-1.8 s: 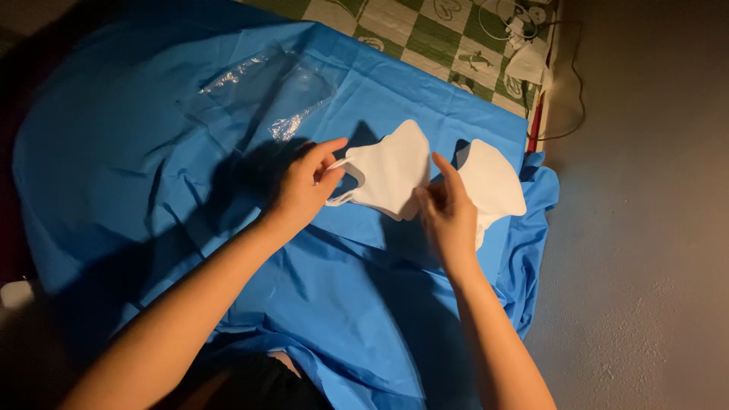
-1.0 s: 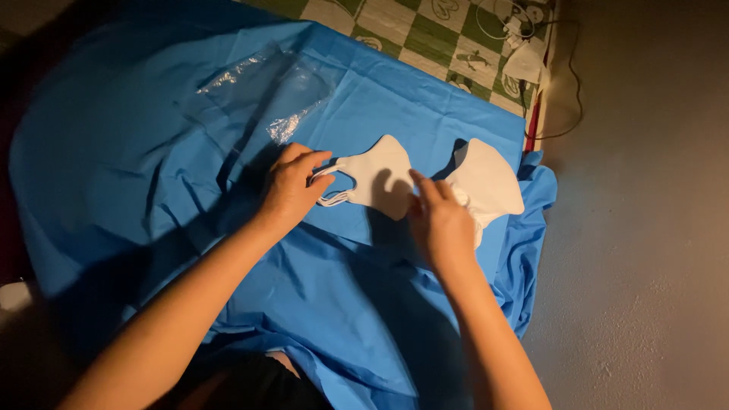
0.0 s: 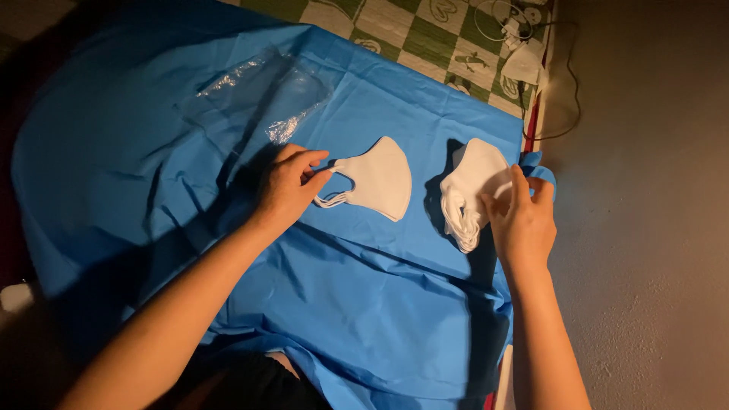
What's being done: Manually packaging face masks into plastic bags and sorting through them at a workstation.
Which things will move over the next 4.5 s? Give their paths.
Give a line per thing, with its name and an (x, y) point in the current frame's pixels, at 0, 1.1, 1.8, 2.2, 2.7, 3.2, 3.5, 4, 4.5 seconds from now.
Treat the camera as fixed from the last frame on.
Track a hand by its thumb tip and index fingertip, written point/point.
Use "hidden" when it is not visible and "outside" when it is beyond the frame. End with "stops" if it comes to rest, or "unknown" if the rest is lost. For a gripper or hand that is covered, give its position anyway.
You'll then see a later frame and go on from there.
white folded face mask: (481, 179) (379, 173) (378, 176) (379, 177) (379, 177) (379, 177) hidden hidden hidden
white folded face mask: hidden (481, 183) (481, 183) (481, 183) (480, 180) (475, 181) (424, 162) (395, 172) (387, 176)
left hand: (329, 175)/(325, 155) (325, 171)/(329, 147) (329, 175)/(329, 157) (330, 171)/(326, 155) (328, 169)/(326, 155) (331, 169)/(327, 150) (374, 205)/(367, 148) (362, 186)/(339, 116) (334, 173)/(339, 154)
right hand: (484, 196)/(516, 167) (412, 192)/(412, 162) (405, 199)/(403, 180) (489, 195)/(504, 166) (483, 198)/(517, 168) (509, 183)/(507, 179) (457, 185)/(470, 156) (425, 190)/(431, 160) (422, 194)/(429, 162)

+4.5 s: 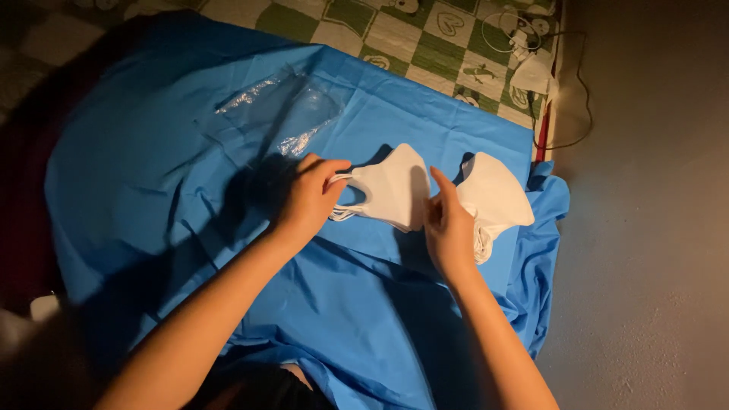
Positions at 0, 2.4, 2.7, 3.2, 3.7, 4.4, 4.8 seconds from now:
left hand: (342, 184)/(347, 166) (337, 197)/(335, 178) stops
right hand: (429, 204)/(435, 172) (602, 256)/(617, 241) (581, 280)/(601, 262) (538, 286)/(563, 268) (587, 216)/(658, 172) (492, 212)/(516, 194) (491, 216)/(521, 181)

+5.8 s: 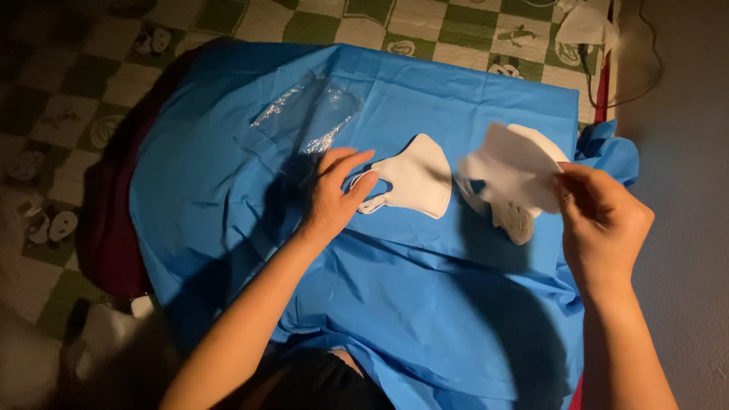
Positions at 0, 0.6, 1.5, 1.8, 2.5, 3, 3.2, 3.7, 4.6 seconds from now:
white folded face mask: (516, 170) (420, 174) (420, 177) (420, 177) (420, 177) hidden hidden hidden hidden
white folded face mask: hidden (532, 167) (532, 167) (532, 167) (523, 170) (432, 165) (420, 171) (416, 176) (410, 176)
right hand: (562, 182)/(562, 168) (459, 191)/(454, 163) (531, 184)/(546, 152) (534, 185)/(573, 147) (560, 174)/(561, 168) (464, 188)/(476, 149) (455, 192)/(461, 155) (453, 198)/(441, 180) (536, 187)/(568, 149)

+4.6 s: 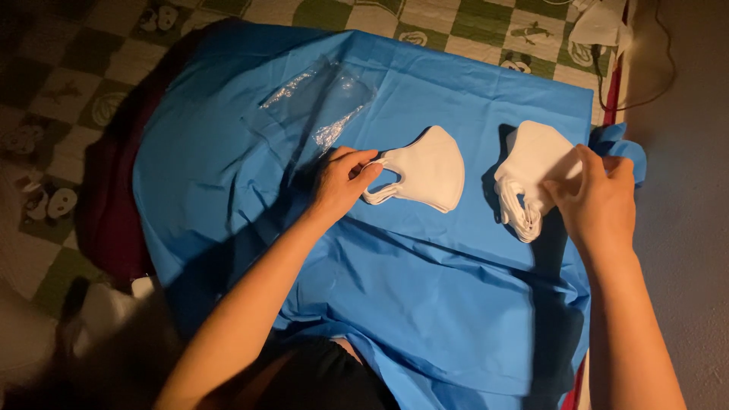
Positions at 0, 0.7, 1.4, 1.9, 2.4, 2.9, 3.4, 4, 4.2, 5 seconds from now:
white folded face mask: (539, 162) (540, 162) (541, 164) (541, 164) (488, 177) (434, 165) (427, 167) stops
left hand: (377, 166)/(376, 153) (378, 167)/(376, 153) (378, 167)/(376, 152) (378, 167)/(376, 152) (424, 194)/(414, 135) (377, 164)/(378, 143) (378, 174)/(378, 153) (377, 162)/(375, 149) stops
right hand: (547, 184)/(581, 148) (548, 192)/(574, 150) (550, 191)/(580, 149) (552, 192)/(569, 156) (535, 181)/(538, 177) (467, 177)/(473, 150) (462, 186)/(450, 169) (573, 174)/(601, 144) (568, 176)/(586, 152) (569, 183)/(579, 155)

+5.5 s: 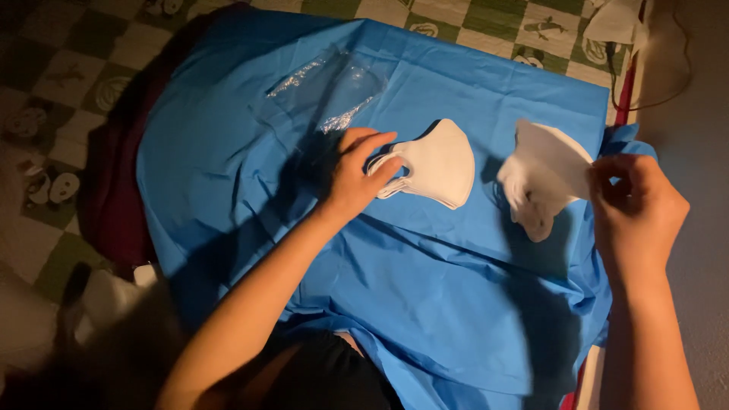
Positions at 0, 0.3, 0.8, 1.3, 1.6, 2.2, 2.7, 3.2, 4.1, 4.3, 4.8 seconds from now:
white folded face mask: (549, 164) (482, 153) (439, 160) (437, 162) (439, 163) (439, 163) (439, 163) hidden hidden hidden hidden
white folded face mask: hidden (555, 161) (555, 161) (555, 161) (555, 161) (553, 164) (529, 156) (448, 156) (438, 162) stops
left hand: (396, 160)/(392, 136) (435, 184)/(431, 136) (390, 162)/(393, 140) (384, 168)/(385, 148) (387, 160)/(384, 144) (381, 156)/(381, 144) (410, 166)/(406, 127) (389, 153)/(393, 128) (386, 163)/(384, 147) stops
right hand: (597, 177)/(598, 170) (521, 182)/(539, 162) (473, 184)/(471, 158) (470, 190)/(459, 171) (541, 177)/(552, 143) (563, 191)/(592, 154) (572, 176)/(579, 168) (478, 180)/(492, 146) (509, 185)/(514, 158) (589, 172)/(603, 148) (573, 188)/(597, 157)

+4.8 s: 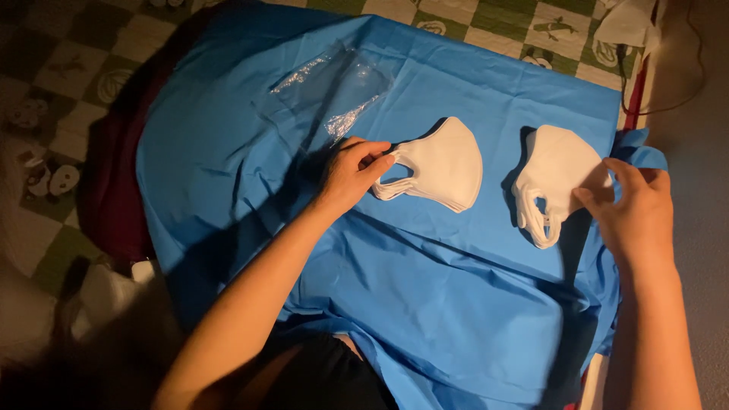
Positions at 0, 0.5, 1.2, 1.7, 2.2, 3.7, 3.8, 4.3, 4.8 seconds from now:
white folded face mask: (564, 170) (562, 170) (527, 178) (452, 157) (444, 164) stops
white folded face mask: hidden hidden (561, 167) (561, 167) (561, 167) (564, 177) (557, 180) (553, 189) (502, 175)
left hand: (390, 159)/(389, 146) (390, 161)/(389, 146) (413, 172)/(404, 129) (394, 150)/(397, 127) (391, 169)/(396, 145) (381, 144)/(382, 163) (382, 143)/(379, 163) (394, 151)/(396, 136) (456, 210)/(459, 150)
right hand: (582, 194)/(607, 162) (577, 196)/(605, 154) (581, 189)/(580, 181) (484, 180)/(502, 146) (476, 185)/(470, 170) (610, 188)/(610, 181) (612, 190)/(611, 183) (605, 199)/(605, 190) (548, 187)/(559, 182)

